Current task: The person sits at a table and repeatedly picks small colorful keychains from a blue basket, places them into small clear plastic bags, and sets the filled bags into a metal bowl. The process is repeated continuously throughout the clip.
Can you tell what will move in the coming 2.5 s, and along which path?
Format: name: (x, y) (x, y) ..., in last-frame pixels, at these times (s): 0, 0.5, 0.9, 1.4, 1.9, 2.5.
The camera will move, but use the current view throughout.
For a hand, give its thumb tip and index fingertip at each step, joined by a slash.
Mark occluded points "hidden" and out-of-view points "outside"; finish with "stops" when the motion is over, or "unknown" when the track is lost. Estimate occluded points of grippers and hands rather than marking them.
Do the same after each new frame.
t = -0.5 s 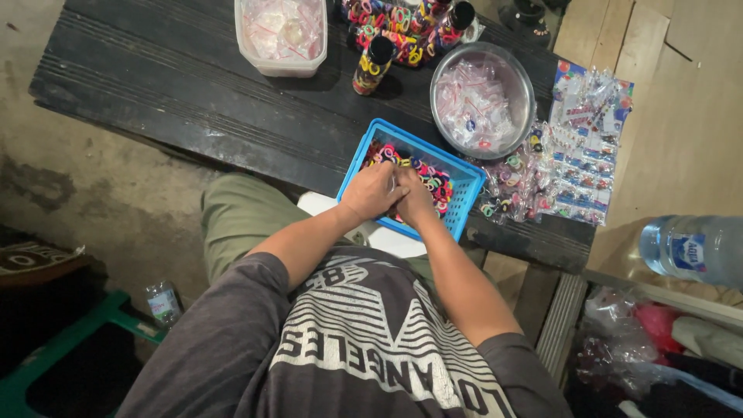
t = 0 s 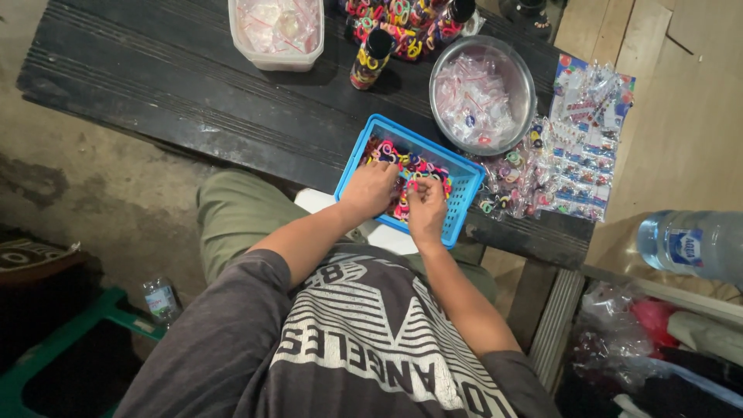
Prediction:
small clear plastic bag with colorful rings: (417, 188) (404, 191) (400, 183) (414, 181) (416, 178) (406, 191)
left hand: (396, 187)/(390, 180) (395, 186)/(392, 181) (393, 189)/(395, 180) (393, 190)/(402, 166) (393, 188)/(404, 160) (406, 196)/(403, 171)
right hand: (413, 190)/(418, 181) (405, 191)/(409, 185) (394, 194)/(387, 191) (422, 183)/(421, 181) (423, 182)/(425, 178) (410, 194)/(408, 186)

